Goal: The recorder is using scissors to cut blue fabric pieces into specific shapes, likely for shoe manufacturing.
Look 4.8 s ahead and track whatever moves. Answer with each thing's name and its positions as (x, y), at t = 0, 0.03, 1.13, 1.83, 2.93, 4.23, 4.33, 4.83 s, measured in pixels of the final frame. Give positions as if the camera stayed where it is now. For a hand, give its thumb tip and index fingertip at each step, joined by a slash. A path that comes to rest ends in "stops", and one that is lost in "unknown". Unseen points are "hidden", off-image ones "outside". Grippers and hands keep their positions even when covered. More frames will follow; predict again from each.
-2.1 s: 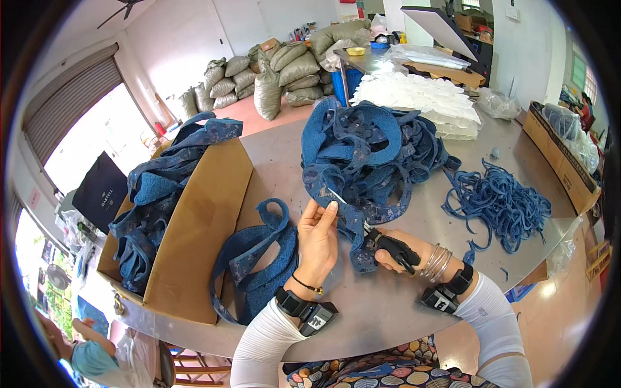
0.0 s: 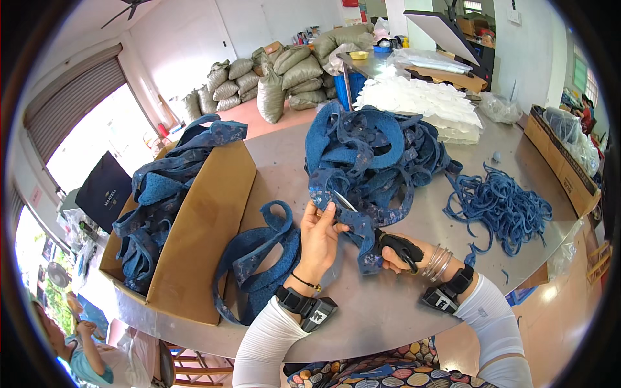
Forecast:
black-handled scissors: (380, 238) (380, 238) (381, 240) (380, 241) (390, 247) (391, 248) (392, 247) (369, 236)
right hand: (377, 253)/(378, 255) (378, 253)/(379, 255) (376, 256)/(374, 260) (382, 258)/(383, 266) (377, 258)/(388, 268) (378, 263)/(391, 268) (384, 262)/(395, 268) (386, 257)/(403, 271)

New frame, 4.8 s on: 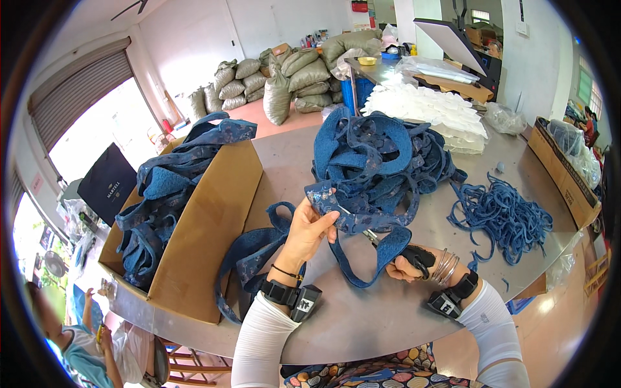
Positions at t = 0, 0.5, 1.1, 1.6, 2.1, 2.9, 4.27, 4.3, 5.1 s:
black-handled scissors: (376, 241) (374, 237) (373, 237) (375, 237) (374, 236) (400, 259) (384, 255) (384, 255) (382, 223)
left hand: (338, 213)/(334, 192) (341, 211)/(334, 190) (328, 205)/(331, 197) (340, 206)/(336, 200) (342, 207)/(337, 200) (356, 215)/(345, 191) (348, 219)/(345, 204) (348, 219)/(345, 204) (350, 224)/(327, 184)
right hand: (392, 261)/(407, 276) (389, 261)/(400, 274) (384, 267)/(398, 274) (382, 268)/(391, 273) (381, 265)/(389, 272) (378, 269)/(378, 261) (386, 265)/(385, 280) (388, 265)/(385, 280) (387, 250)/(391, 265)

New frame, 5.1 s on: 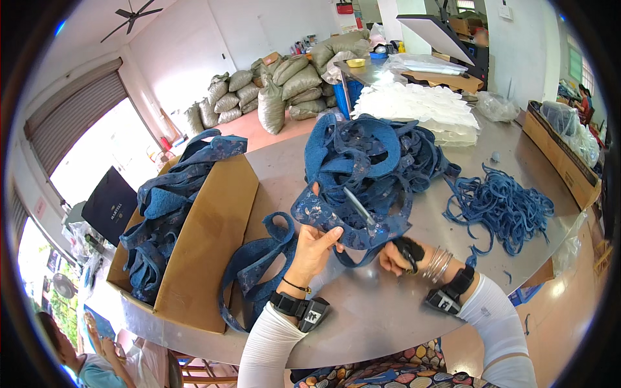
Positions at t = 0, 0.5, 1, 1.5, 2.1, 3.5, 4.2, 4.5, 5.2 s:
black-handled scissors: (375, 225) (421, 189) (375, 223) (381, 211) (406, 185) (423, 185) (424, 180) (430, 182) (442, 176)
blue patterned fabric loop: (353, 235) (361, 272) (352, 296) (359, 291) (360, 287) (352, 137) stops
blue patterned fabric loop: (265, 254) (265, 254) (265, 254) (265, 254) (265, 254) (265, 254) (265, 254) (271, 252) (309, 241)
thin blue fabric offcut: hidden (318, 233) (332, 224) (339, 225) (342, 240) (369, 178) (480, 198) hidden hidden
left hand: (342, 229)/(318, 192) (334, 282)/(337, 258) (342, 255)/(345, 250) (344, 260)/(346, 250) (316, 268)/(320, 237) (354, 174)/(347, 175) (471, 216)/(473, 195) (318, 237)/(303, 231) (292, 194)/(305, 183)
right hand: (381, 251)/(388, 266) (412, 206)/(434, 195) (371, 247)/(383, 225) (384, 222)/(389, 211) (406, 195)/(407, 193) (408, 189)/(414, 190) (407, 189)/(409, 191) (411, 186)/(411, 189) (425, 181)/(431, 181)

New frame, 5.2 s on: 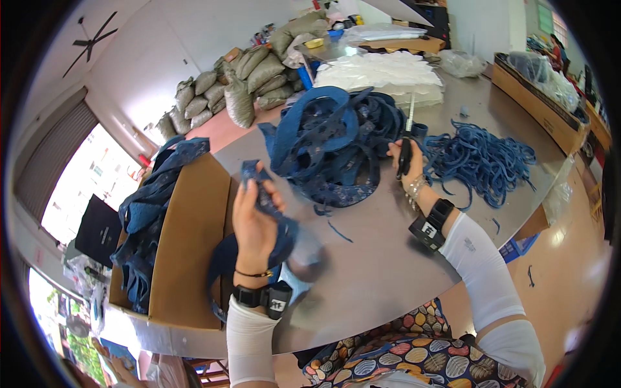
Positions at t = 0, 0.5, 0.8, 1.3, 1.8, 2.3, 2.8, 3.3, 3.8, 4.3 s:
black-handled scissors: (407, 138) (363, 167) (361, 168) (368, 161) (376, 155) (362, 165) (371, 153) (358, 176) (352, 189) (345, 215)
blue patterned fabric loop: (277, 223) (309, 221) (310, 217) (319, 213) (321, 205) (335, 232) (281, 238) (289, 229) (281, 224) (266, 226)
left hand: (250, 180)/(262, 168) (330, 203)/(336, 203) (327, 204)/(332, 199) (311, 206)/(307, 217) (358, 234)/(365, 254) (298, 203)/(323, 213) (256, 207)/(268, 201) (311, 227)/(307, 207) (300, 218)/(298, 207) (298, 218)/(296, 209)
right hand: (390, 145)/(396, 144) (355, 182)/(356, 182) (347, 199)/(357, 189) (355, 179)/(365, 179) (367, 169)/(371, 180) (373, 184)/(375, 195) (365, 167)/(374, 181) (350, 200)/(357, 199) (347, 212)/(355, 205) (348, 238)/(354, 221)

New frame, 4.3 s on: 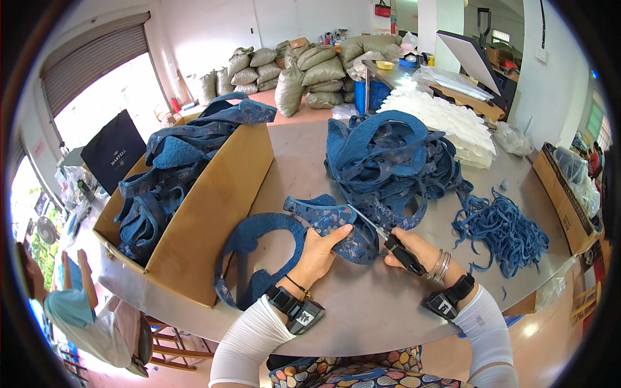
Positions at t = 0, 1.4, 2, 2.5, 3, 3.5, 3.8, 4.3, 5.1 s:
black-handled scissors: (387, 239) (388, 249) (388, 250) (388, 251) (388, 251) (388, 252) (386, 251) (389, 243) (391, 242)
blue patterned fabric loop: (335, 223) (344, 226) (343, 227) (343, 228) (344, 229) (344, 230) (345, 229) (349, 223) (358, 232)
left hand: (345, 225)/(345, 216) (334, 219)/(334, 204) unknown
right hand: (384, 261)/(391, 247) (389, 265)/(390, 271) (389, 269)/(387, 272) (385, 264)/(395, 274) (386, 271)/(390, 272) (387, 272)/(388, 270) (383, 267)/(397, 275) (388, 261)/(393, 264) (391, 259)/(389, 266)

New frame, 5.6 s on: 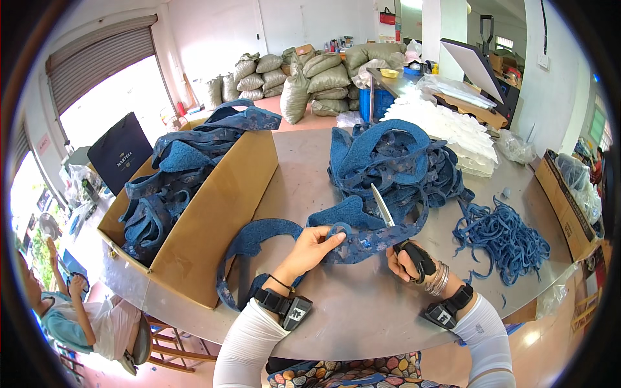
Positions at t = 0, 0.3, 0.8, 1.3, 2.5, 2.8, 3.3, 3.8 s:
black-handled scissors: (396, 238) (389, 253) (390, 266) (390, 270) (382, 256) (382, 255) (384, 256) (388, 258)
blue patterned fabric loop: (359, 238) (353, 243) (361, 249) (365, 250) (367, 236) (361, 237) (365, 240) (362, 243)
left hand: (344, 237)/(345, 241) (330, 227)/(339, 229) (347, 236)/(345, 237) (354, 240)/(345, 241) (358, 232)/(345, 244) (349, 228)/(346, 238) (353, 231)/(350, 237) (354, 232)/(351, 236)
right hand: (398, 255)/(389, 261) (394, 272)/(383, 271) (397, 283)/(381, 284) (397, 286)/(379, 284) (390, 278)/(378, 278) (379, 275)/(381, 279) (381, 276)/(383, 276) (390, 276)/(388, 279)

